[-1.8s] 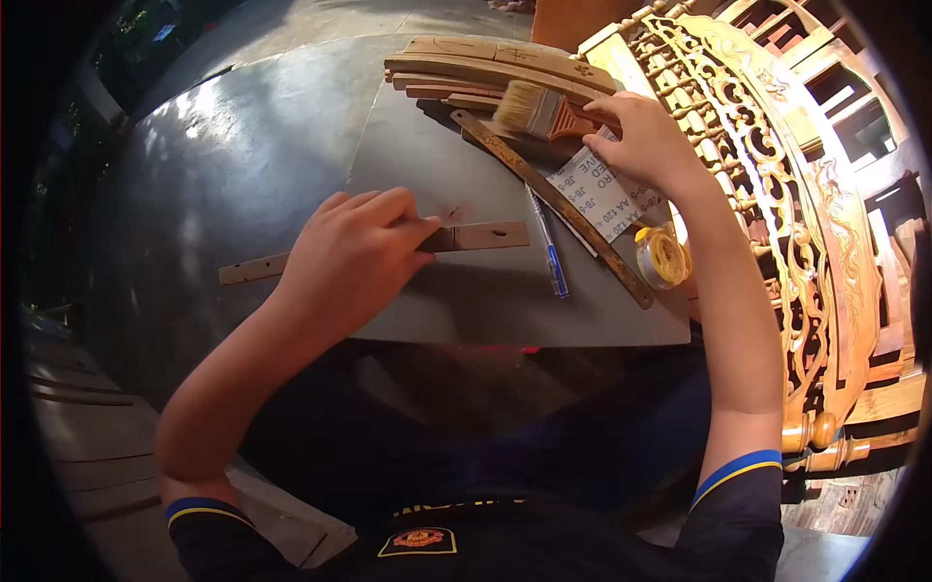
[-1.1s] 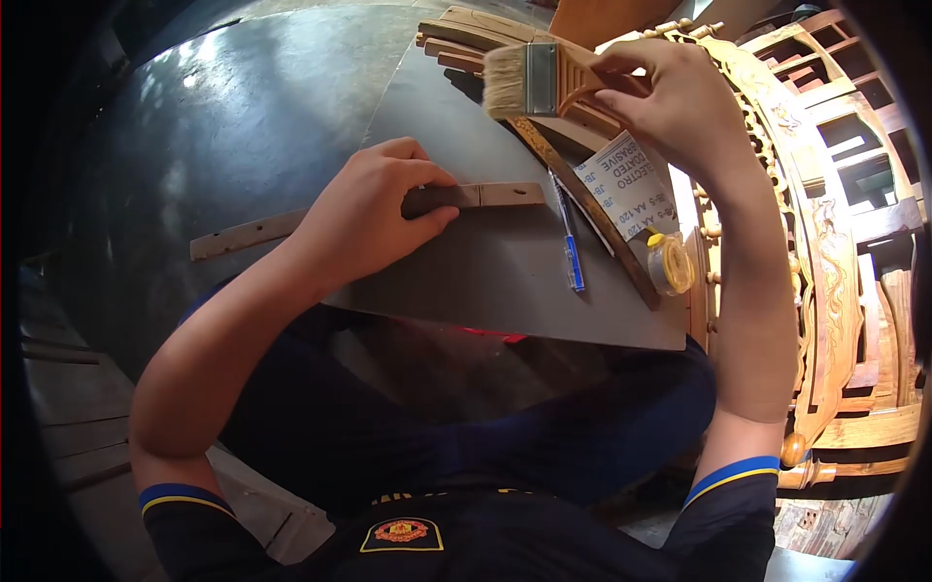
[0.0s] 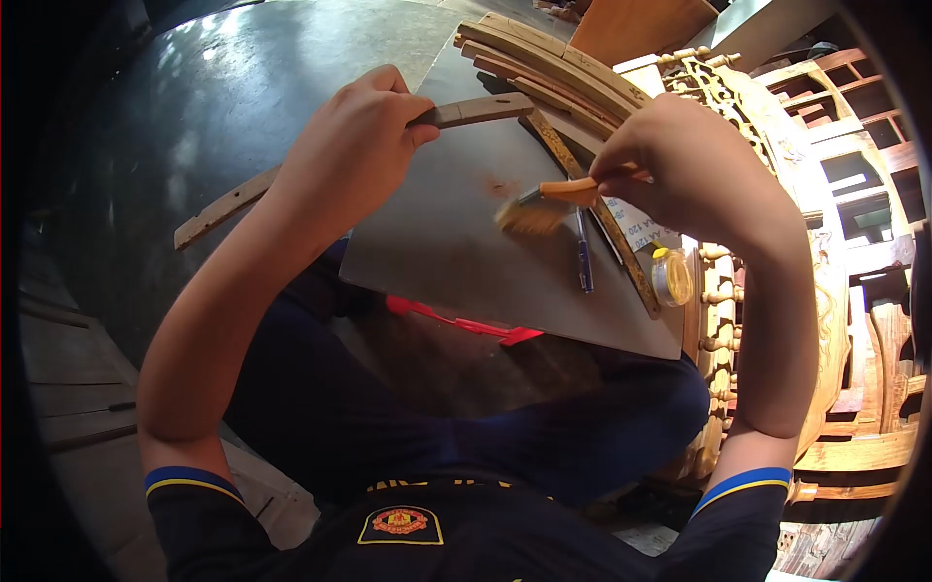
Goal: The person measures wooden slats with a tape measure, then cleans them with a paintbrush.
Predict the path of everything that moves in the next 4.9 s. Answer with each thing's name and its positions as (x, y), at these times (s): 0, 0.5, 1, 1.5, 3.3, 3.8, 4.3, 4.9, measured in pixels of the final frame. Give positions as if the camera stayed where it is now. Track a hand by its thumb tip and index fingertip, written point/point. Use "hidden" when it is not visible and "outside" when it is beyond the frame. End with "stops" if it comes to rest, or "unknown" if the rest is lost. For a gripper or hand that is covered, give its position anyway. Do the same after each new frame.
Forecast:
curved wooden slat with holes: (349, 143) (310, 134) (291, 141) (297, 140) (404, 225) stops
paintbrush with orange handle: (561, 195) (505, 210) (463, 122) (493, 166) (630, 148) stops
yellow and clear tape measure: (671, 278) (671, 278) (671, 278) (671, 278) (671, 278) (671, 278) (677, 289) (686, 308)
left hand: (428, 131)/(426, 111) (369, 102)/(363, 90) (334, 116)/(340, 114) (347, 113)/(344, 111) unknown
right hand: (615, 182)/(610, 169) (546, 200)/(541, 184) (474, 123)/(479, 113) (514, 154)/(515, 134) unknown

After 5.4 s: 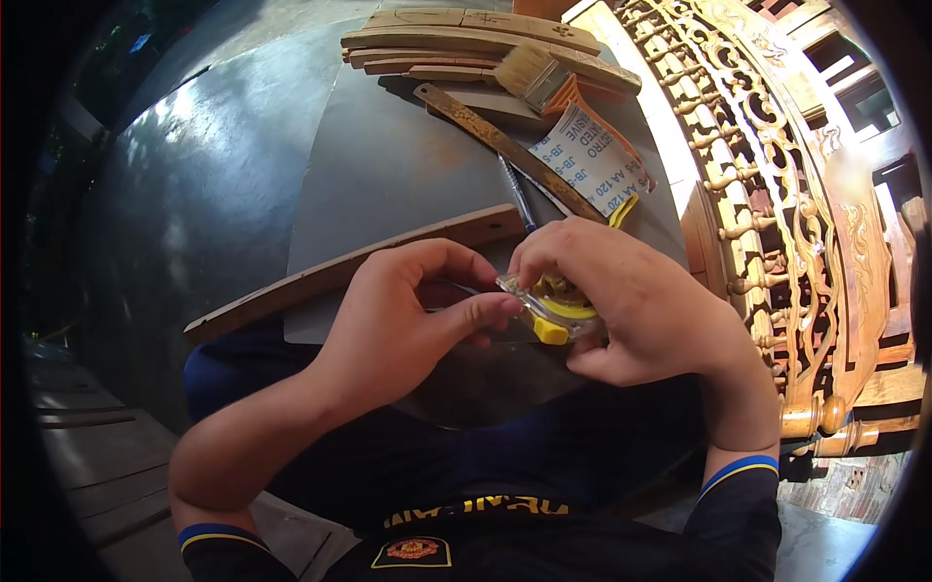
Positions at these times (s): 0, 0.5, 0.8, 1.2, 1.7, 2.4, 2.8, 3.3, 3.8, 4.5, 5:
curved wooden slat with holes: (349, 268) (349, 268) (349, 268) (353, 266) (350, 270) (353, 270) (349, 267) (352, 264) (358, 265) (348, 237) (368, 239)
yellow and clear tape measure: (555, 306) (538, 313) (560, 283) (585, 243) (576, 244) (574, 238) (563, 239) (549, 239) (591, 215) (636, 128) (631, 133)
left hand: (508, 302)/(497, 285) (501, 303)/(492, 296) (470, 291)/(458, 282) (437, 265)/(432, 247) (447, 260)/(431, 243) (450, 248)/(440, 227) (451, 249)/(441, 227) (457, 249)/(443, 230) (446, 243)/(442, 222) (421, 236)/(435, 196) (426, 239)/(437, 189)
right hand: (571, 336)/(533, 276) (552, 329)/(539, 287) (568, 299)/(557, 251) (596, 255)/(578, 212) (580, 254)/(572, 210) (577, 247)/(567, 209) (570, 247)/(569, 217) (566, 245)/(559, 211) (612, 230)/(603, 187) (630, 150)/(631, 107) (622, 169)/(621, 111)

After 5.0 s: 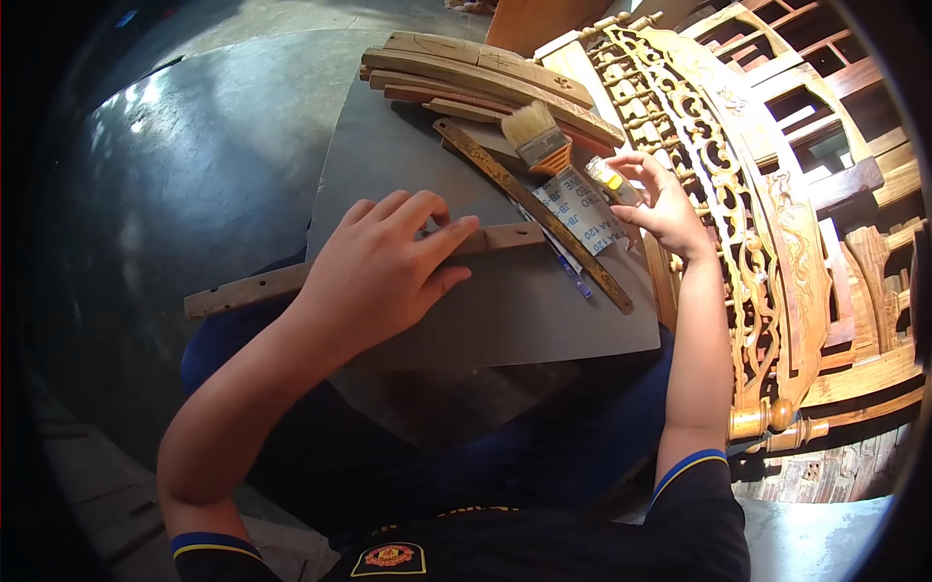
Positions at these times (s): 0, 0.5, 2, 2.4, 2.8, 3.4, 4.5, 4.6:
curved wooden slat with holes: (364, 262) (376, 264) (404, 285) (399, 282) (382, 282) (360, 281) (364, 289) (360, 288)
rusty yellow hacksaw blade: (539, 211) (539, 211) (510, 252) (502, 247) (508, 248) (518, 267) (506, 241) (521, 265)
left hand: (453, 270)/(468, 225) (469, 278)/(481, 241) (495, 270)/(487, 243) (487, 265)/(486, 241) (483, 266)/(482, 242) (483, 267)/(475, 253) stops
right hand: (608, 216)/(611, 166) (630, 194)/(632, 180) (552, 334)/(552, 274) (538, 342)/(530, 272) (535, 346)/(530, 269) (539, 364)/(522, 296) (539, 341)/(527, 270) (550, 363)/(541, 294)

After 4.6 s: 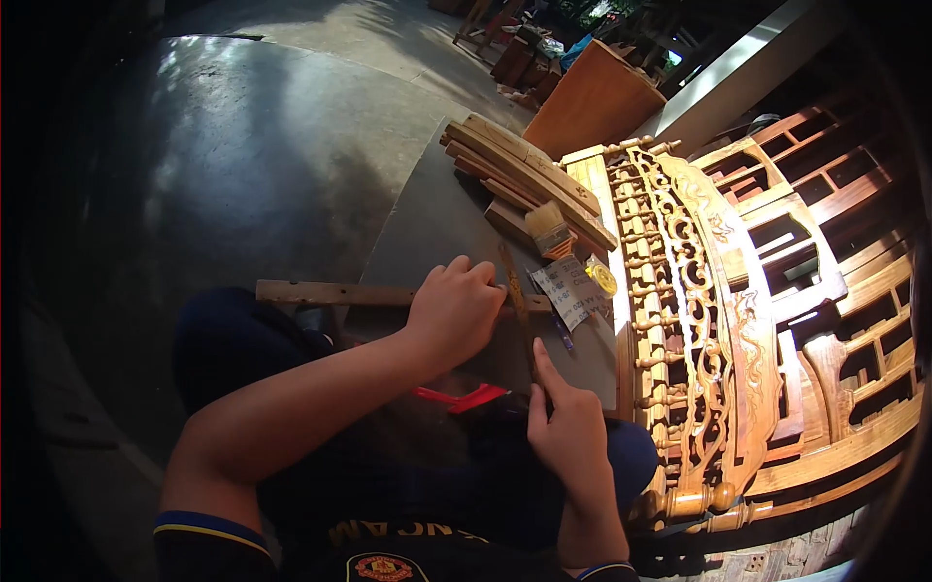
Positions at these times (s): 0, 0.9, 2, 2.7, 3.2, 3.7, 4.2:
rusty yellow hacksaw blade: (523, 314) (526, 302) (516, 295) (516, 306) (518, 306) (516, 301) (516, 293)
right hand: (533, 384)/(537, 330) (531, 365)/(538, 316) (526, 363)/(527, 310) (524, 373)/(530, 318) (524, 374)/(532, 320) (521, 361)/(525, 309) (523, 355)/(524, 303)

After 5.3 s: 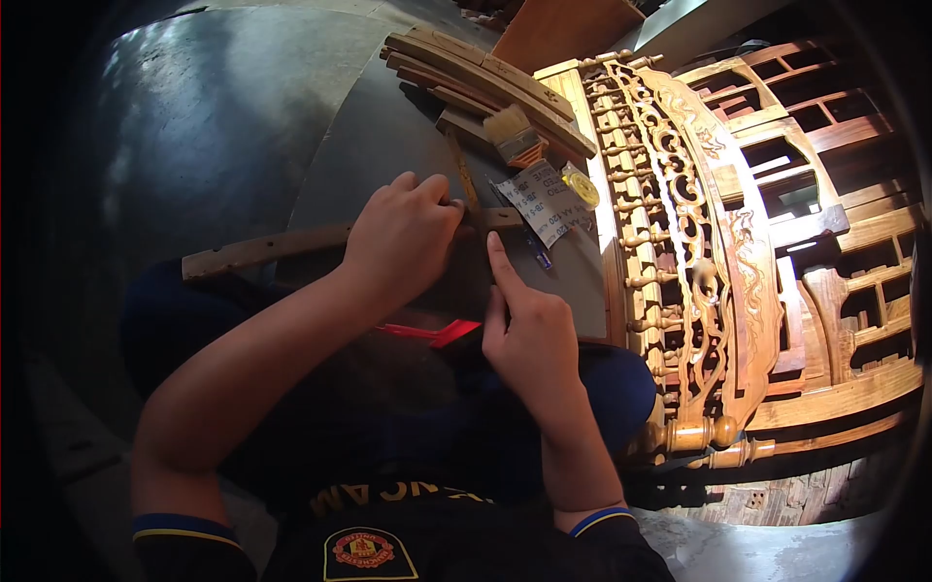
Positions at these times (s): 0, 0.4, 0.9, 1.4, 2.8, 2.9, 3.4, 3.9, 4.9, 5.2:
rusty yellow hacksaw blade: (478, 217) (479, 212) (485, 234) (489, 246) (489, 246) (486, 237) (481, 227) (479, 220) (478, 220) (491, 227)
right hand: (493, 297)/(493, 235) (496, 292)/(496, 227) (503, 307)/(500, 248) (507, 320)/(503, 261) (503, 331)/(505, 262) (502, 320)/(503, 250) (502, 304)/(501, 241) (495, 293)/(497, 233) (498, 287)/(492, 228) (510, 308)/(506, 246)

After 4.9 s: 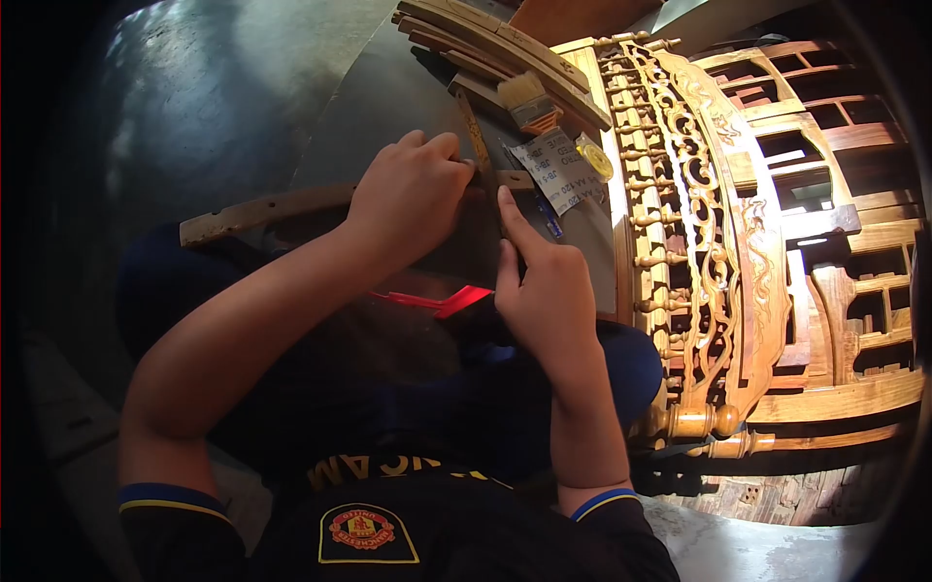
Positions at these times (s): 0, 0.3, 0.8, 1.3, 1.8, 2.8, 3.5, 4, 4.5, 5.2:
curved wooden slat with holes: (349, 194) (352, 194) (354, 193) (353, 194) (353, 195) (367, 196) (369, 190) (363, 190) (356, 190) (355, 189)
rusty yellow hacksaw blade: (489, 182) (503, 190) (496, 190) (487, 174) (487, 175) (507, 222) (492, 182) (491, 184) (491, 184) (505, 224)
right hand: (508, 252)/(503, 190) (519, 275)/(518, 210) (513, 275)/(515, 211) (505, 256)/(502, 188) (508, 255)/(506, 192) (520, 292)/(517, 233) (508, 247)/(501, 195) (508, 240)/(500, 185) (507, 247)/(505, 191) (523, 294)/(520, 235)

